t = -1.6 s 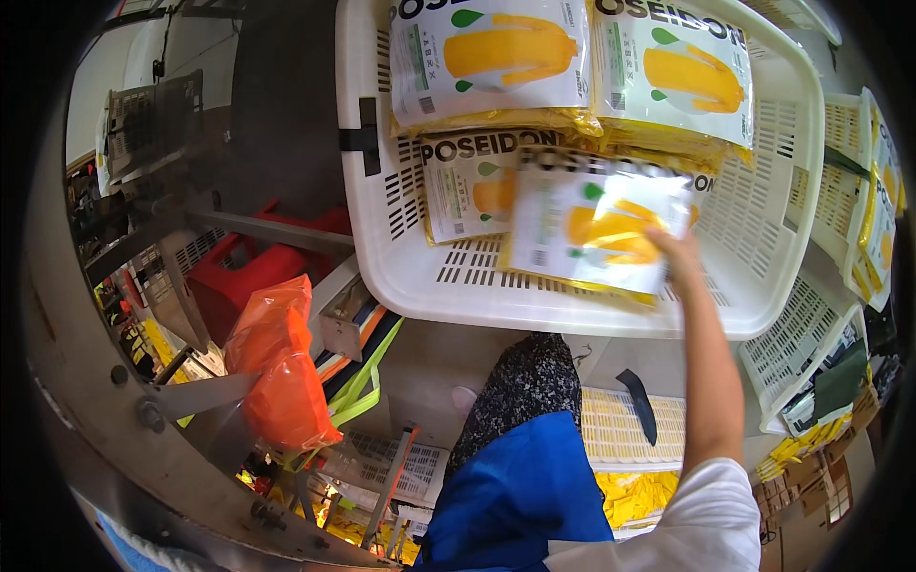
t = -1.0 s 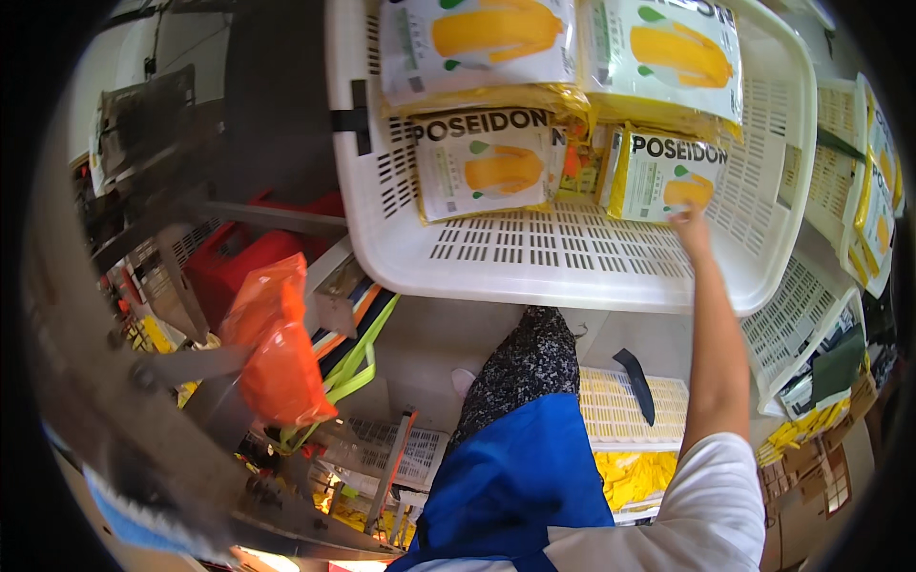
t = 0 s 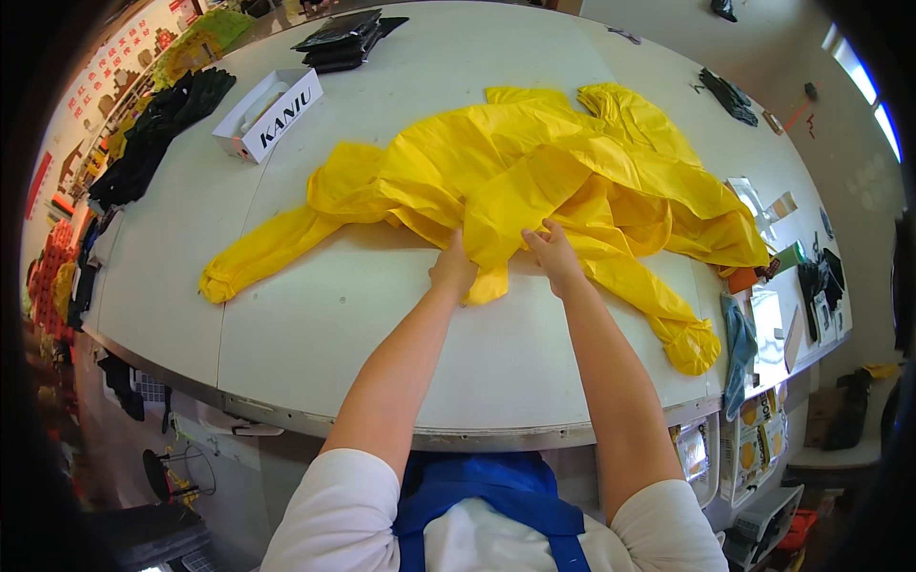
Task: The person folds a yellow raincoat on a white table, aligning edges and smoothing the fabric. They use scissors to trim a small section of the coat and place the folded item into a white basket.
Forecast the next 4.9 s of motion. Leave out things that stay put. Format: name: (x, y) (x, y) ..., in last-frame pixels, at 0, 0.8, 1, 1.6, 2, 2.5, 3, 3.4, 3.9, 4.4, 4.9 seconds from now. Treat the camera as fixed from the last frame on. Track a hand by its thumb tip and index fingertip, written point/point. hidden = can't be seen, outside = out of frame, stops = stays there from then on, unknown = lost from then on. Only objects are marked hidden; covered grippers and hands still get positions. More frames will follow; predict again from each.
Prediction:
yellow hooded raincoat: (522, 186) (419, 124) (449, 151) (446, 221) (443, 177) (445, 207) (442, 228) (436, 223) (443, 227) (453, 250) (458, 258)
left hand: (482, 257)/(466, 232) (83, 141)/(107, 116) outside (442, 319)/(456, 289) (407, 244)/(425, 229) (365, 369)/(396, 361) (440, 336)/(449, 303) (435, 313)/(436, 274) (422, 405)/(411, 367) (368, 403)/(366, 400) (367, 377)/(356, 382)
right hand: (527, 232)/(550, 222) (794, 160)/(786, 132) outside (552, 221)/(558, 222) (449, 334)/(452, 279) (657, 232)/(657, 208) (474, 327)/(492, 286) (448, 348)/(430, 318) (539, 346)/(540, 328) (587, 360)/(586, 351) (483, 442)/(485, 442)

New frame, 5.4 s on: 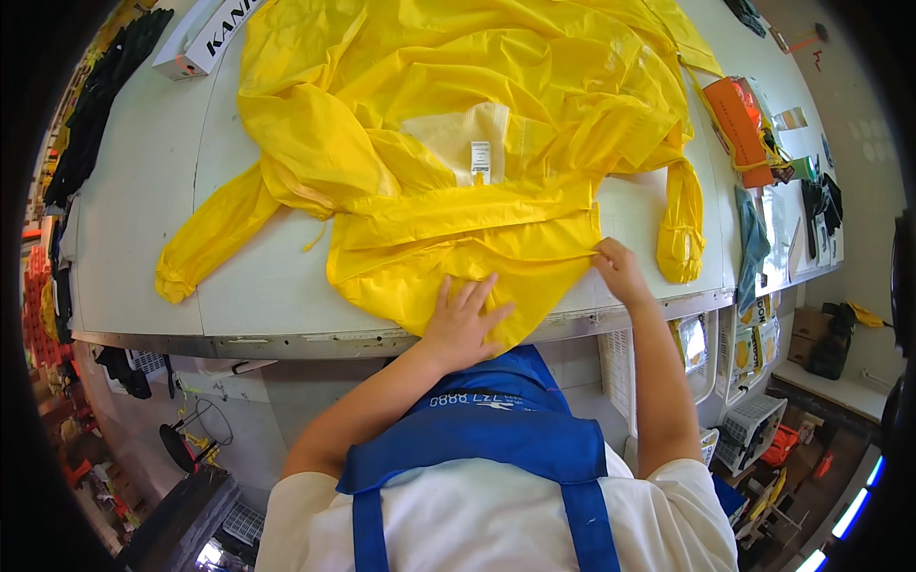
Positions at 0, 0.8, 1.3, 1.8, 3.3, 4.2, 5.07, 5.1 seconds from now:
yellow hooded raincoat: (465, 122) (460, 110) (468, 105) (461, 101) (458, 96) (399, 79) (390, 85) (394, 84)
left hand: (499, 348)/(510, 314) (518, 322)/(511, 276) (508, 299)/(523, 246) (490, 276)/(500, 240) (468, 244)/(466, 228) (451, 225)/(439, 222) (481, 222)/(474, 217) (481, 224)/(474, 219)
right hand: (601, 264)/(594, 252) (496, 331)/(494, 289) (546, 275)/(536, 250) (518, 297)/(503, 264) (495, 252)/(497, 239) (498, 222)/(497, 209) (514, 219)/(513, 200) (515, 220)/(513, 202)

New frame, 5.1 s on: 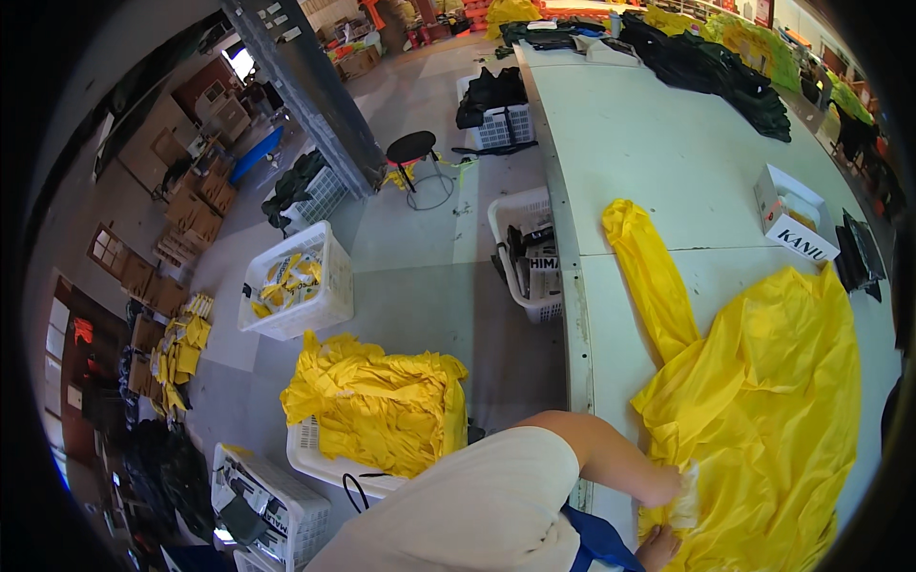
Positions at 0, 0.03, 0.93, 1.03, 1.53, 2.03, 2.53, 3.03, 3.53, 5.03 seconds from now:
yellow hooded raincoat: (759, 422) (759, 424) (725, 488) (726, 487) (724, 486) (727, 489) (735, 493) (744, 494) (770, 501) (733, 494)
left hand: (652, 503)/(655, 497) (651, 503)/(653, 497) (625, 544)/(628, 545) (624, 548)/(628, 546) (621, 556)/(624, 552) (622, 551)/(624, 548) (642, 537)/(643, 533) (662, 417)/(659, 418) (651, 464)/(649, 456) (710, 470)/(712, 478)
right hand: (655, 528)/(668, 525) (654, 529)/(667, 525) (619, 562)/(627, 562) (623, 561)/(632, 561) (616, 565)/(633, 563) (621, 565)/(627, 563) (630, 568)/(637, 570) outside unknown

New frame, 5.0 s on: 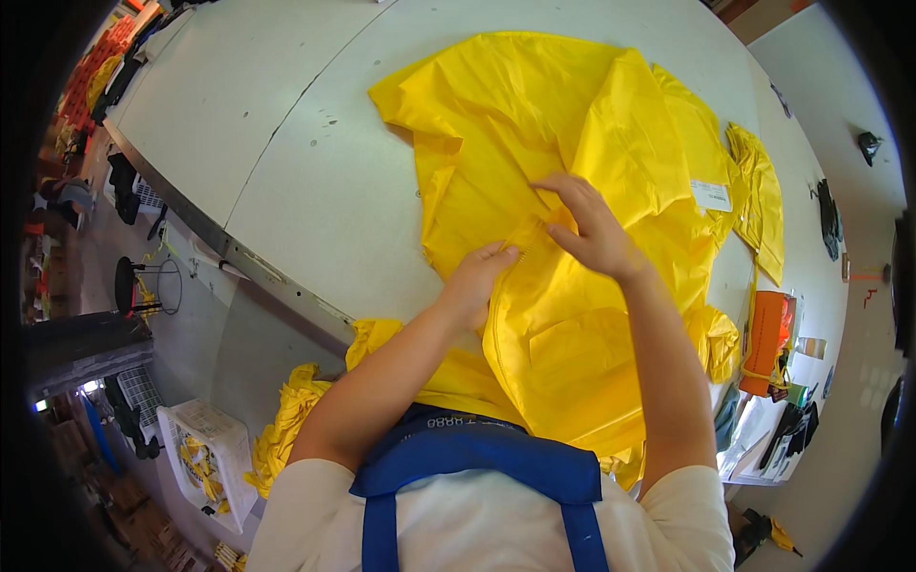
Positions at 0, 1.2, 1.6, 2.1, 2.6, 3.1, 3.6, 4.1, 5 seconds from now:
yellow hooded raincoat: (572, 243) (555, 232) (526, 208) (529, 236) (541, 272) (540, 270) (565, 273) (519, 276) (537, 268)
left hand: (515, 247)/(530, 249) (461, 271)/(459, 268) (474, 281)/(471, 280) (498, 282)/(496, 278) (502, 302)/(502, 299) (507, 319)/(510, 312) (471, 296)/(459, 275) (277, 215)/(320, 202) (349, 63)/(372, 55)
right hand: (553, 219)/(539, 189) (477, 291)/(481, 287) (490, 294)/(491, 288) (547, 271)/(540, 271) (532, 314)/(539, 291) (540, 316)/(545, 290) (673, 272)/(710, 264) (651, 327)/(650, 333) (648, 369)/(672, 352)

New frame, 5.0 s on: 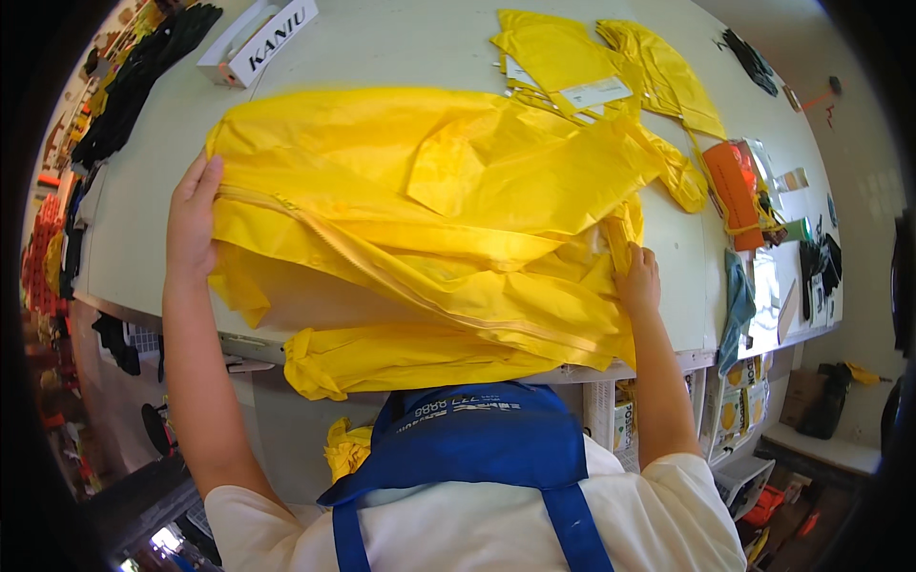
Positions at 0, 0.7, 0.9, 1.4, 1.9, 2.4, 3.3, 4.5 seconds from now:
yellow hooded raincoat: (437, 229) (419, 242) (410, 241) (385, 242) (412, 247) (438, 271) (415, 266) (411, 265)
left hand: (215, 156)/(232, 142) (199, 207)/(208, 195) (199, 179)/(213, 158) (186, 120)/(205, 96) (136, 163)/(154, 153) (460, 321)/(466, 293) (457, 313)/(451, 298) (367, 312)/(364, 305)
right hand: (623, 273)/(637, 246) (546, 257)/(544, 244) (305, 252)/(317, 248) (363, 207)/(373, 215) (640, 326)/(641, 336) (576, 325)/(572, 318) (636, 300)/(637, 288) (465, 307)/(471, 303)

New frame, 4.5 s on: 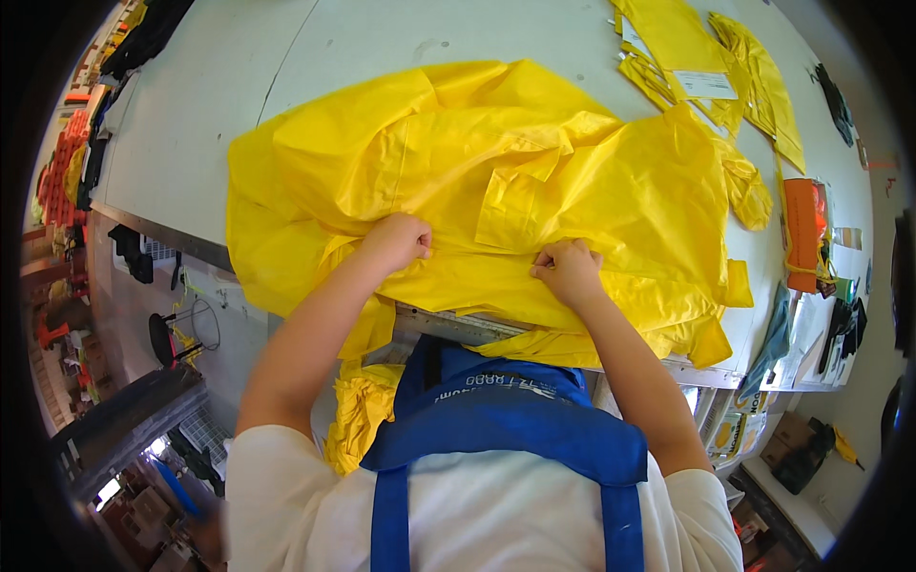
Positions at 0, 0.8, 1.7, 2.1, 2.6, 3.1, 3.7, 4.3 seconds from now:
yellow hooded raincoat: (487, 214) (426, 221) (396, 231) (431, 225) (460, 223) (469, 221) (536, 217) (560, 216)
left hand: (426, 257)/(424, 248) (343, 290)/(346, 282) (353, 286)/(348, 262) (341, 293)/(329, 266) (307, 327)/(295, 278) (250, 272)/(231, 221) (312, 203)/(274, 184) (420, 282)/(390, 241)
right hand: (536, 274)/(543, 271) (360, 304)/(341, 287) (373, 290)/(373, 278) (446, 219)/(474, 198) (530, 149)/(533, 159) (634, 138)/(621, 135) (664, 162)/(669, 159) (767, 253)/(771, 257)

